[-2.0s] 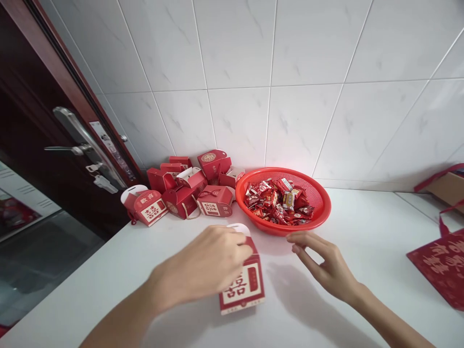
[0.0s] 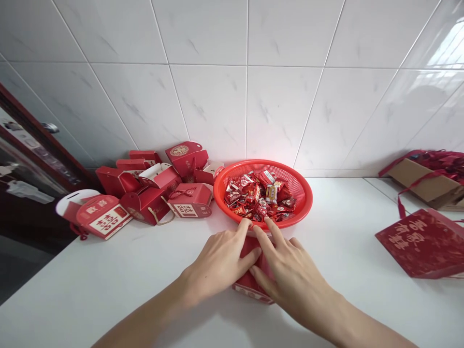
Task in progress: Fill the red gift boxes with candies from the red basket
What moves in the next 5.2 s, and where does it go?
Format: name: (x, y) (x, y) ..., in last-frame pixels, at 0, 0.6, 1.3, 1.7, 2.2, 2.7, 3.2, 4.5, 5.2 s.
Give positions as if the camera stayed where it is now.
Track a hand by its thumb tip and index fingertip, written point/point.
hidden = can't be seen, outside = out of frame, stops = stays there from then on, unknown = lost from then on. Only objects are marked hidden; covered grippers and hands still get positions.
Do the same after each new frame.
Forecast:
red gift box with white interior: (252, 269) (254, 276) (251, 259) (250, 263) (234, 257) (232, 256) (245, 271) (251, 260) (242, 259)
left hand: (257, 245)/(251, 235) (254, 246)/(249, 243) (222, 239)/(239, 246) (255, 263)/(248, 249) (245, 287)/(239, 223) (242, 284)/(237, 228) (259, 307)/(254, 237) (268, 294)/(258, 231) (243, 181)/(246, 177)
right hand: (258, 261)/(249, 229) (274, 264)/(253, 241) (281, 249)/(257, 223) (262, 253)/(249, 220) (243, 256)/(239, 220) (247, 245)/(244, 217) (258, 261)/(243, 221) (272, 203)/(264, 191) (281, 185)/(285, 185)

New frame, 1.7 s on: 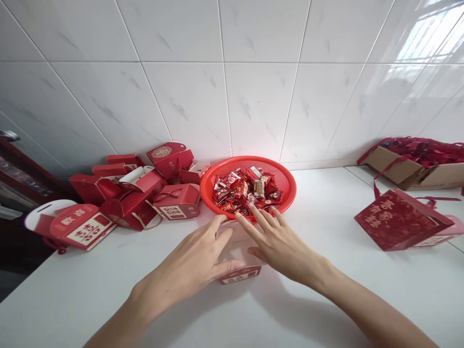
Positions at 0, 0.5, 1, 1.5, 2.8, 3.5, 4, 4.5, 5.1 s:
red gift box with white interior: (239, 256) (224, 253) (222, 252) (235, 264) (240, 253) (231, 253) stops
left hand: (242, 255)/(235, 243) (233, 278)/(226, 219) (230, 276)/(224, 224) (248, 295)/(242, 232) (253, 281)/(245, 225) (230, 179)/(233, 174) (231, 183)/(232, 170) unknown
right hand: (251, 246)/(236, 215) (232, 250)/(226, 216) (235, 240)/(231, 213) (246, 253)/(230, 217) (260, 198)/(252, 187) (267, 179)/(271, 179) (264, 181)/(266, 182) (265, 180)/(264, 179) (252, 176)/(251, 180)

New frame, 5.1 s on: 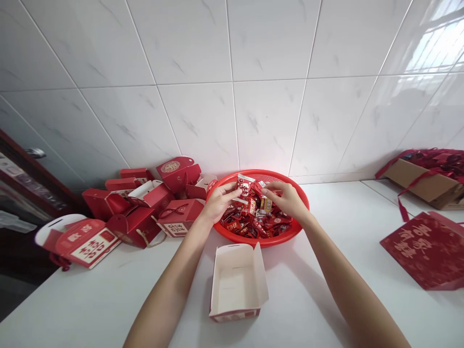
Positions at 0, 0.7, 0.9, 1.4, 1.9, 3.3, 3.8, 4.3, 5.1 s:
left hand: (246, 190)/(247, 186) (250, 192)/(246, 196) (246, 188)/(241, 195) (241, 184)/(237, 189) (243, 187)/(238, 190) (243, 189)/(236, 195) stops
right hand: (260, 192)/(260, 196) (248, 197)/(252, 202) (252, 196)/(251, 197) (266, 216)/(257, 212) (272, 192)/(273, 196) (282, 225)/(273, 223) (270, 215)/(268, 217) (273, 202)/(269, 204) (265, 202)/(266, 202)

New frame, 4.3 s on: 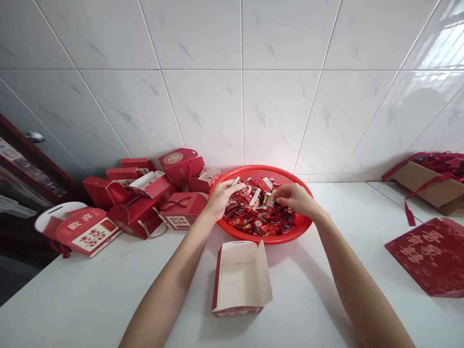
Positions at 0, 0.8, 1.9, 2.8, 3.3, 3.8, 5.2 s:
right hand: (277, 200)/(274, 201) (270, 199)/(271, 199) (264, 198)/(263, 190) (276, 213)/(268, 208) (274, 235)/(264, 230) (280, 233)/(264, 232) (279, 235)/(264, 237)

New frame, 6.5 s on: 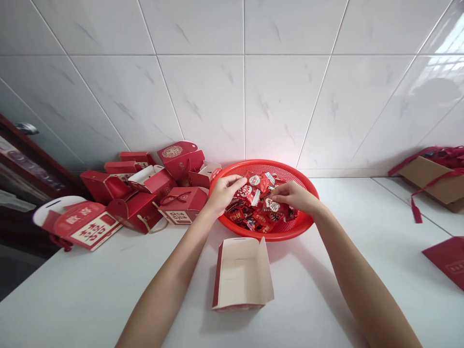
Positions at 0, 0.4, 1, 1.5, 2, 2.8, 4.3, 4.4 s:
right hand: (270, 198)/(273, 203) (282, 182)/(281, 187) (269, 214)/(259, 214) (257, 230)/(256, 230) (275, 213)/(268, 209) (268, 187)/(264, 182) (277, 222)/(270, 218) (278, 214)/(267, 212)

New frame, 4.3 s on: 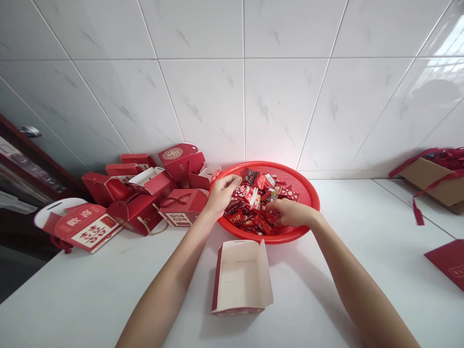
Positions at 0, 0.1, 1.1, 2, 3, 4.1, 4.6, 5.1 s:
red candy with round pale label: hidden hidden hidden hidden hidden (272, 194) (277, 181) (274, 229)
right hand: (277, 224)/(270, 220) (278, 216)/(267, 214) (281, 193)/(278, 190) (291, 198)/(284, 197) (274, 227)/(250, 220) (272, 201)/(275, 188) (274, 186)/(278, 183) (272, 222)/(264, 225)

